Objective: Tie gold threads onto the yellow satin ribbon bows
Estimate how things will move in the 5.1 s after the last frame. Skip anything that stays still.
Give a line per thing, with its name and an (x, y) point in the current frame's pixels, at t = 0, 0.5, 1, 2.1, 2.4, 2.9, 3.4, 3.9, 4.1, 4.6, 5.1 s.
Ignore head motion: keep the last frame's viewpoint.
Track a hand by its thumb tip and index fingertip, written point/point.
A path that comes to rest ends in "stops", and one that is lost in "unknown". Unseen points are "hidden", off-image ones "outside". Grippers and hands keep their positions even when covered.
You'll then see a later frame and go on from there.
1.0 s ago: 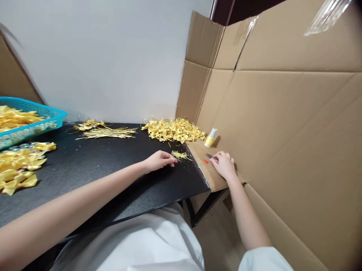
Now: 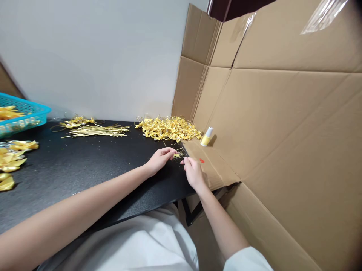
pink-handled thread snips: (184, 159) (181, 157) hidden (205, 162) stops
thin gold thread: (179, 152) (179, 154) hidden (88, 146) (127, 162) (134, 177) (126, 182) (124, 189) (129, 183) (143, 174) (138, 177)
yellow satin ribbon bow: hidden hidden hidden hidden hidden hidden (14, 188) (78, 235) (90, 182) (116, 151) (117, 150)
left hand: (178, 151)/(178, 155) (180, 154)/(178, 158) (179, 152)/(177, 157) (125, 98)/(128, 111) (107, 178)/(112, 188) (53, 197)/(69, 179) (24, 199)/(24, 199) (61, 251)/(75, 256) (88, 185)/(91, 184) (115, 152)/(118, 147) (115, 157)/(116, 146)
right hand: (186, 157)/(181, 165) (183, 155)/(178, 162) (202, 151)/(199, 154) (131, 150)/(106, 152) (151, 141)/(153, 142) (147, 121)/(144, 122) (121, 147)/(129, 150) (114, 174)/(114, 177) (111, 156)/(112, 159) (125, 150)/(126, 150) (122, 156)/(121, 158)

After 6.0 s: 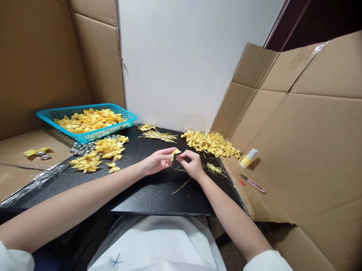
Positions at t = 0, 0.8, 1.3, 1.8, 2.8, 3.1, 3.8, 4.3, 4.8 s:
thin gold thread: (187, 180) (187, 180) (187, 181) (187, 180) (198, 151) (193, 157) (184, 167) (180, 167) (177, 172)
yellow satin ribbon bow: (175, 154) (175, 155) (176, 155) (174, 157) (171, 162) (168, 160) (163, 158) stops
left hand: (173, 158)/(176, 149) (174, 160)/(176, 152) (174, 160)/(176, 152) (176, 159)/(178, 151) (170, 166)/(175, 160) (168, 162)/(172, 158) (128, 143)/(131, 142) (127, 142)/(123, 140) (170, 151)/(173, 150)
right hand: (177, 158)/(177, 160) (176, 158)/(176, 160) (174, 158)/(176, 161) (176, 156)/(174, 156) (248, 135)/(246, 136) (235, 135)/(234, 134) (201, 140)/(202, 141) (179, 153)/(177, 155) (174, 158)/(175, 157)

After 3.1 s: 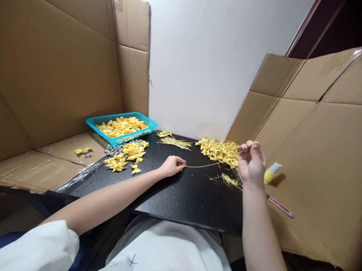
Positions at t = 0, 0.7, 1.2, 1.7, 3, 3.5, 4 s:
thin gold thread: (208, 166) (199, 175) (194, 174) (192, 180) (192, 181) (192, 181) (186, 145)
small silver bell: hidden hidden hidden (187, 158) (190, 162) (189, 163) (185, 168)
left hand: (182, 168)/(187, 165) (148, 147)/(151, 146) (147, 146)/(144, 144) (185, 157)/(188, 157) (189, 163)/(190, 160) (190, 162)/(189, 163) (182, 116)/(181, 117)
right hand: (254, 146)/(253, 146) (217, 149)/(218, 150) (195, 160)/(192, 162) (189, 165)/(189, 164) (188, 163)/(190, 166) (186, 165)/(186, 162) (185, 170)/(184, 168)

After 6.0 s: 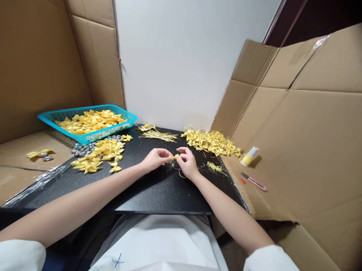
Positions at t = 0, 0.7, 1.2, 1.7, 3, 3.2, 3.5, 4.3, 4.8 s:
thin gold thread: (182, 175) (181, 175) hidden hidden (179, 174) (179, 175) (180, 175) (191, 149) (198, 145)
left hand: (175, 159)/(173, 159) (175, 158)/(171, 159) (175, 159)/(171, 161) (173, 159)/(173, 159) (170, 153)/(170, 155) (172, 155)/(171, 158) (172, 155)/(171, 157) (170, 159)/(169, 161) (174, 158)/(174, 159)
right hand: (176, 158)/(178, 165) (178, 158)/(179, 165) (177, 160)/(176, 167) (177, 157)/(173, 161) (174, 159)/(172, 163) (175, 159)/(172, 165) (180, 155)/(179, 155) (219, 131)/(218, 135) (233, 126)/(235, 127)

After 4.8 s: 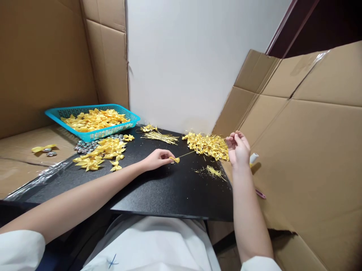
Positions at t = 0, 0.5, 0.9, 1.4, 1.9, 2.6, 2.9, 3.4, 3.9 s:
thin gold thread: (199, 149) (198, 150) (201, 150) (201, 148) (197, 159) (198, 160) (197, 159) (199, 159) (200, 162)
yellow satin ribbon bow: (176, 160) (176, 160) (179, 166) (179, 164) (176, 163) (176, 169) (174, 170) (179, 173) (180, 177)
small silver bell: (172, 162) hidden hidden hidden hidden hidden hidden (176, 173) hidden
left hand: (174, 160)/(174, 161) (175, 160)/(176, 160) (178, 165)/(178, 166) (178, 163)/(176, 163) (178, 161)/(175, 155) (179, 167)/(179, 166) (180, 171)/(179, 170) (177, 171)/(182, 170) (180, 175)/(183, 173)
right hand: (234, 131)/(236, 133) (231, 125)/(228, 128) (235, 129)/(238, 128) (230, 123)/(231, 123) (219, 141)/(221, 141) (220, 148)/(222, 148) (222, 148)/(224, 148) stops

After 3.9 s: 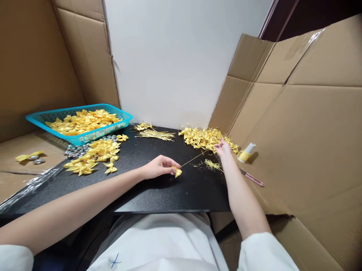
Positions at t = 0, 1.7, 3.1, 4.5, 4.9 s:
thin gold thread: (197, 156) (179, 159) (173, 173) stops
yellow satin ribbon bow: (178, 172) hidden (165, 185) stops
straight gold tie strand: hidden hidden (164, 148) (168, 154) (169, 155)
left hand: (177, 171)/(180, 169) (181, 185)/(176, 183) (155, 149)/(154, 155) (168, 151)/(163, 153) (169, 153)/(164, 155)
right hand: (220, 138)/(222, 140) (169, 137)/(169, 134) (174, 151)/(171, 153) (171, 153)/(175, 152) (171, 152)/(175, 152)

